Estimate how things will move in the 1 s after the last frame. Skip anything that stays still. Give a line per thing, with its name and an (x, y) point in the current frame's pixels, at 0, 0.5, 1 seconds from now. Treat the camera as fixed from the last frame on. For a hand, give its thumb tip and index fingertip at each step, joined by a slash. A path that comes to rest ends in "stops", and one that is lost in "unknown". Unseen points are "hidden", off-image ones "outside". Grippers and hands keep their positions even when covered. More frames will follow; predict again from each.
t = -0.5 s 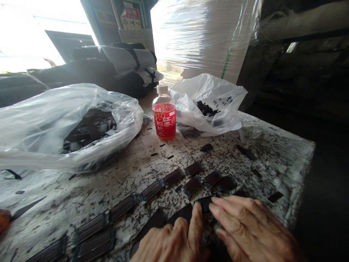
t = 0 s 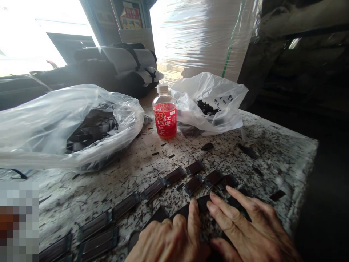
right hand: (219, 234)/(210, 207) (214, 201)/(201, 196) (213, 205)/(209, 203)

